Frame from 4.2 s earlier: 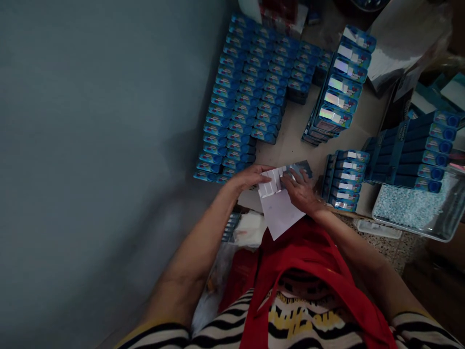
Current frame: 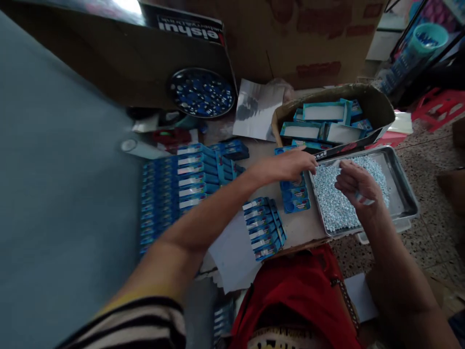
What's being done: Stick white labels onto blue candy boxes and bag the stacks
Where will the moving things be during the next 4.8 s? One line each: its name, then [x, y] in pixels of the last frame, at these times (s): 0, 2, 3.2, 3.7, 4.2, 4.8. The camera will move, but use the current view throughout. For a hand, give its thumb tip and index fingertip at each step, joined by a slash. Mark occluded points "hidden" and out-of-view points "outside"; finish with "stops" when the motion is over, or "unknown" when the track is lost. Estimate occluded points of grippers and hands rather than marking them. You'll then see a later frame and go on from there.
white label backing sheet: [234, 254] [234, 254] [234, 254] [234, 254] [234, 254] [235, 244]
short stack of blue candy boxes: [263, 228] [263, 228] [263, 228] [263, 228] [255, 177] [244, 143]
white label: [328, 167] [272, 139] [280, 149] stops
white label: [365, 201] [275, 150] [283, 160] stops
left hand: [313, 164]/[312, 156] [262, 153]/[260, 155] [278, 164]/[271, 170] [243, 239]/[254, 233] [245, 183]/[258, 180] [214, 231]/[216, 228]
right hand: [339, 164]/[352, 174] [274, 137]/[292, 141] [284, 155]/[301, 146] [261, 239]/[259, 228] unknown

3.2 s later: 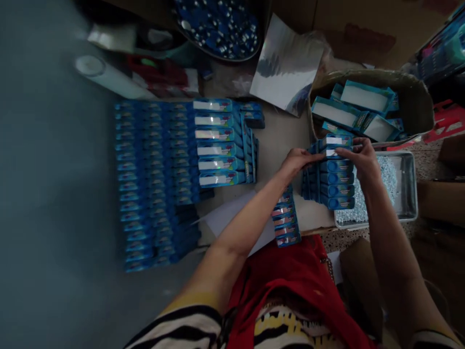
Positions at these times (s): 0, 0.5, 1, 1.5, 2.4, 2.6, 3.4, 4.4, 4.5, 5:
white label backing sheet: [234, 219] [234, 219] [234, 219] [245, 224] [264, 240] [262, 241] [258, 237] [265, 234] stops
short stack of blue candy boxes: [286, 218] [286, 218] [283, 160] [276, 117] stops
white label: hidden hidden hidden hidden hidden hidden hidden [337, 175] [334, 170] [331, 166]
white label: hidden hidden hidden hidden hidden hidden hidden [348, 191] [343, 186] [343, 180]
left hand: [323, 155]/[311, 159] [266, 226]/[270, 218] [272, 165]/[284, 164] [222, 211]/[223, 206] [246, 224]/[247, 222] unknown
right hand: [336, 147]/[353, 141] [291, 230]/[288, 218] unknown

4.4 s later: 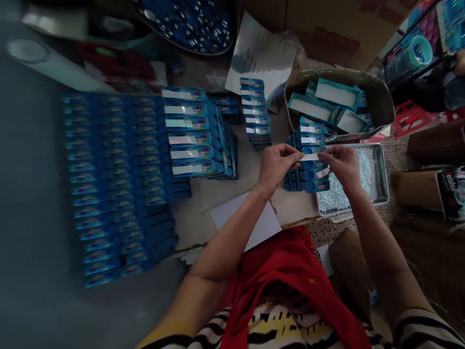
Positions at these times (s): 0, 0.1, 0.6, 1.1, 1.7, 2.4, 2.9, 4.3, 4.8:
white label backing sheet: [246, 221] [246, 221] [246, 221] [246, 221] [246, 221] [242, 218] [243, 231] [239, 229] [243, 219]
white label: [323, 174] [318, 169] [319, 165] [320, 167] [308, 164] stops
left hand: [308, 152]/[299, 155] [304, 149]/[297, 151] [301, 150]/[291, 152] [318, 165]/[309, 169] [307, 160]/[298, 164] [249, 188]/[245, 186] [246, 216]/[248, 210] [244, 204]/[247, 204] [243, 195]/[244, 193]
right hand: [319, 152]/[320, 157] [316, 150]/[318, 154] [313, 150]/[328, 149] [317, 141]/[328, 148] [313, 158]/[326, 152] [329, 173]/[327, 179] [253, 199]/[259, 201] [252, 212]/[251, 209] [257, 215]/[260, 213]

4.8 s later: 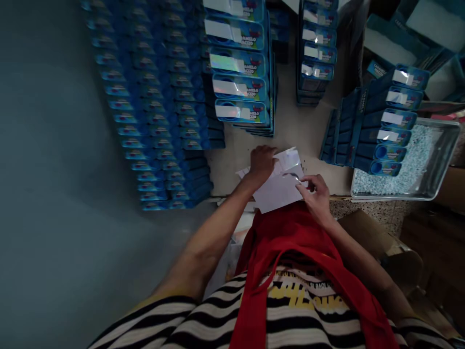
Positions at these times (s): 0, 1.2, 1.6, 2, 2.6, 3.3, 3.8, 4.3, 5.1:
white label backing sheet: [278, 182] [295, 181] [295, 181] [295, 181] [295, 181] [295, 181] [295, 181] [295, 181] [277, 184]
bundle of six blue candy boxes: [395, 120] [395, 120] [395, 120] [395, 120] [395, 120] [395, 120] [390, 127] outside outside
white label: [405, 78] [405, 78] [405, 78] [405, 78] [405, 78] [405, 78] [405, 78] outside hidden
white label: [398, 98] [398, 98] [398, 98] [398, 98] [398, 98] [398, 98] [398, 98] outside outside
white label: [393, 118] [393, 118] [393, 118] [393, 118] [393, 118] [393, 118] [393, 118] outside outside
white label: [389, 136] [389, 136] [389, 136] [389, 136] [389, 136] [389, 136] [389, 136] outside outside
white label: [292, 176] [382, 161] [377, 154] [376, 154] [376, 154] [376, 154] [376, 154] [333, 20] [324, 16]
white label: hidden hidden hidden [408, 180] [385, 184] [370, 169] [371, 167] [325, 47] [322, 42]
left hand: [280, 158]/[280, 155] [379, 153]/[362, 159] [374, 147]/[360, 151] [354, 147]/[340, 149] [385, 181]/[364, 182] [371, 167]/[355, 167] [379, 132]/[370, 117] outside [280, 165]/[271, 149]
right hand: [297, 184]/[299, 182] [398, 160]/[395, 167] [387, 152]/[393, 160] [408, 147]/[417, 158] [400, 176]/[413, 172] [380, 166]/[402, 164] [401, 144]/[393, 125] unknown

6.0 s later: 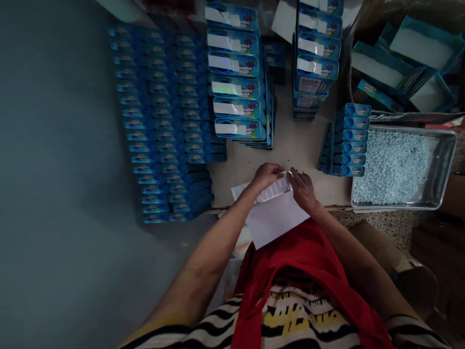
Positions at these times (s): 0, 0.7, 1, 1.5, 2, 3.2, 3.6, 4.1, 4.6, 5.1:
white label backing sheet: [275, 210] [271, 201] [269, 198] [267, 191] stops
white label: hidden hidden [302, 191] [334, 173] [353, 136] [355, 111] [356, 107] stops
white label: hidden hidden hidden hidden [377, 162] hidden [379, 122] [361, 122] [353, 120] [353, 118]
left hand: [283, 174]/[285, 171] [280, 179]/[284, 175] [276, 172]/[281, 168] [332, 166]/[323, 166] [347, 129]/[337, 135] [338, 120]/[329, 119] [368, 123]/[355, 133] [352, 122]/[340, 129] [345, 119]/[333, 125] [302, 148]/[300, 146]
right hand: [295, 183]/[287, 173] [292, 188]/[287, 181] [296, 191]/[298, 190] [340, 179]/[342, 184] [365, 135]/[365, 146] [366, 102]/[378, 114] [383, 85]/[381, 111] [365, 121]/[380, 123] [358, 123]/[373, 115] [376, 130]/[391, 126]

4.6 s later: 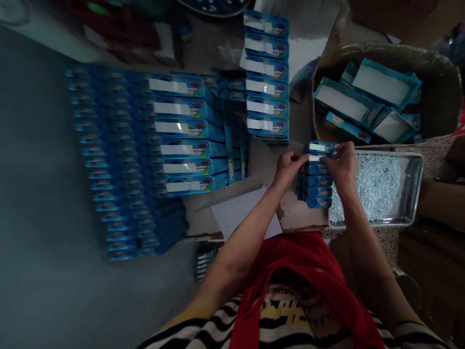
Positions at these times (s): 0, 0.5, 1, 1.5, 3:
white label backing sheet: [243, 215] [243, 215] [247, 206] [243, 213] hidden
left hand: [309, 154]/[300, 159] [273, 178]/[271, 176] [222, 203]/[212, 195] [209, 201]/[207, 194] unknown
right hand: [323, 157]/[336, 150] [334, 172]/[348, 166] [259, 189]/[265, 194] [249, 171]/[254, 180] [272, 242]/[273, 235]

